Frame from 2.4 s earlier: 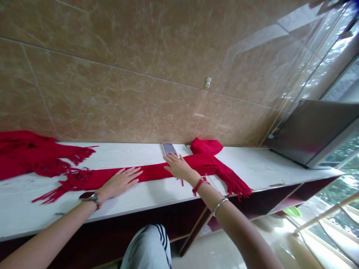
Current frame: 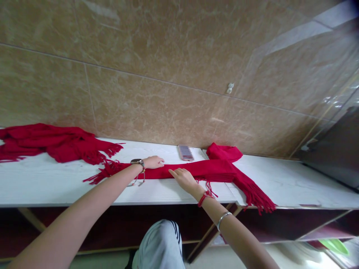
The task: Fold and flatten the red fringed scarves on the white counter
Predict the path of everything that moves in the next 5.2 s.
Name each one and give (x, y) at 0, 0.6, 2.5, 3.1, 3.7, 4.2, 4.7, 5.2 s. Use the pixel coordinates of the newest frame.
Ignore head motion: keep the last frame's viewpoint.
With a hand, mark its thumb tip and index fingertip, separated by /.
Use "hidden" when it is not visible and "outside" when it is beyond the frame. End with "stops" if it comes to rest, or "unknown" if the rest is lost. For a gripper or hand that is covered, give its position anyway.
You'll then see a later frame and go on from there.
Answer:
red fringed scarf: (164, 171) (168, 171) (172, 170) (183, 157) (217, 155) (213, 159) (214, 159) (219, 156)
left hand: (163, 166)/(164, 164) (171, 167)/(170, 167) unknown
right hand: (175, 176)/(170, 171) (178, 177)/(174, 176) (180, 174)/(180, 175) (191, 159)/(189, 159) (231, 160)/(224, 156) (225, 163)/(220, 159) (228, 162)/(224, 161) (233, 161)/(230, 160)

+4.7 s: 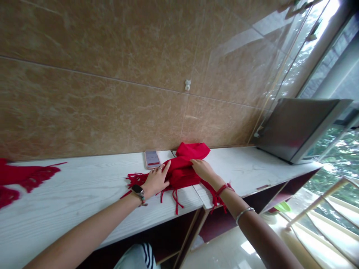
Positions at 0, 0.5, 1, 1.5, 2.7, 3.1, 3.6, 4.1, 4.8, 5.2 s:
red fringed scarf: (179, 164) (183, 161) (185, 169) (186, 172) (185, 170) (186, 171) (186, 169) (186, 168) (176, 171) (180, 168)
left hand: (165, 178)/(170, 161) (164, 168)/(177, 162) (178, 177)/(182, 167) (177, 186)/(183, 173) (176, 174)/(182, 166) (175, 179)/(184, 172) (176, 171)/(183, 167) (176, 175)/(182, 166) (164, 182)/(169, 165) (162, 179)/(175, 165)
right hand: (193, 165)/(191, 164) (197, 164)/(195, 163) (198, 169)/(192, 161) (201, 173)/(191, 165) (195, 171)/(187, 166) (197, 174)/(189, 167) (196, 172)/(189, 167) (192, 164)/(187, 161) (184, 171)/(184, 159) (193, 169)/(189, 161)

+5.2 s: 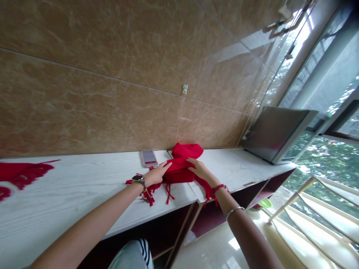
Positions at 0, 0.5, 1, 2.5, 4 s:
red fringed scarf: (177, 166) (154, 161) (132, 182) (123, 184) (125, 185)
left hand: (160, 176)/(172, 164) (111, 152)/(121, 153) (80, 193)/(100, 183) (152, 168)/(155, 169) (167, 178)/(170, 174)
right hand: (189, 167)/(185, 160) (185, 177)/(183, 162) (176, 177)/(173, 167) (174, 169)/(170, 168) (177, 176)/(173, 173)

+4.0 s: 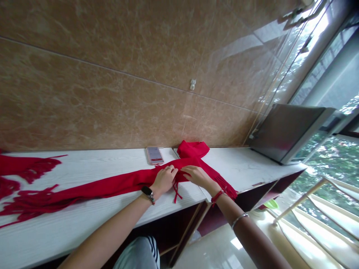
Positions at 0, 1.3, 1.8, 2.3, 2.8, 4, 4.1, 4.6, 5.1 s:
red fringed scarf: (132, 182) (134, 179) (134, 178) (132, 179) (134, 179) (142, 175) (142, 175) (140, 171) (143, 176)
left hand: (174, 176)/(177, 171) (158, 171)/(160, 170) (166, 172)/(165, 171) (163, 174)/(164, 175) (161, 172)/(164, 173) unknown
right hand: (184, 174)/(180, 171) (170, 174)/(166, 168) (175, 166)/(172, 168) (178, 168)/(175, 171) (179, 169)/(176, 172) (183, 172)/(171, 172) stops

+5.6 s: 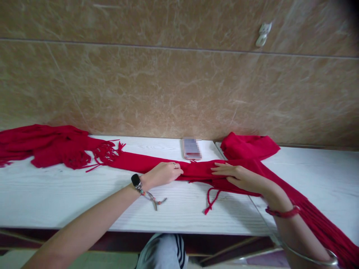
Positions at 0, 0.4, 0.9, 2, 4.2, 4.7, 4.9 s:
red fringed scarf: (182, 169) (176, 169) (172, 170) (168, 171) stops
left hand: (178, 175)/(180, 176) (158, 168)/(165, 171) (146, 173)/(152, 176) (150, 180)/(160, 174) (145, 161)/(145, 153) (164, 177)/(171, 167) (155, 170)/(161, 162)
right hand: (231, 178)/(210, 174) (230, 178)/(211, 174) (229, 177)/(211, 173) (225, 178)/(212, 175) (192, 181)/(185, 175) stops

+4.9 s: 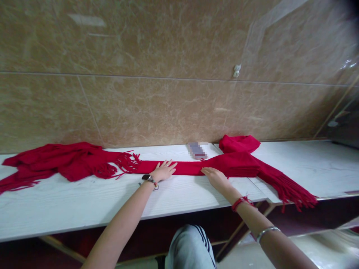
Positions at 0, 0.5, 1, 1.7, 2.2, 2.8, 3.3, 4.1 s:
left hand: (175, 170)/(177, 164) (169, 171)/(172, 165) (141, 166)/(146, 168) (132, 166)/(136, 169) (110, 159)/(119, 154) (157, 174)/(163, 168) (153, 173)/(157, 166) (153, 171)/(156, 164)
right hand: (208, 175)/(200, 171) (208, 175)/(200, 171) (209, 174)/(201, 171) (208, 174)/(201, 171) (209, 174)/(201, 171) (206, 174)/(197, 169) (161, 175)/(162, 166) (230, 163)/(227, 158)

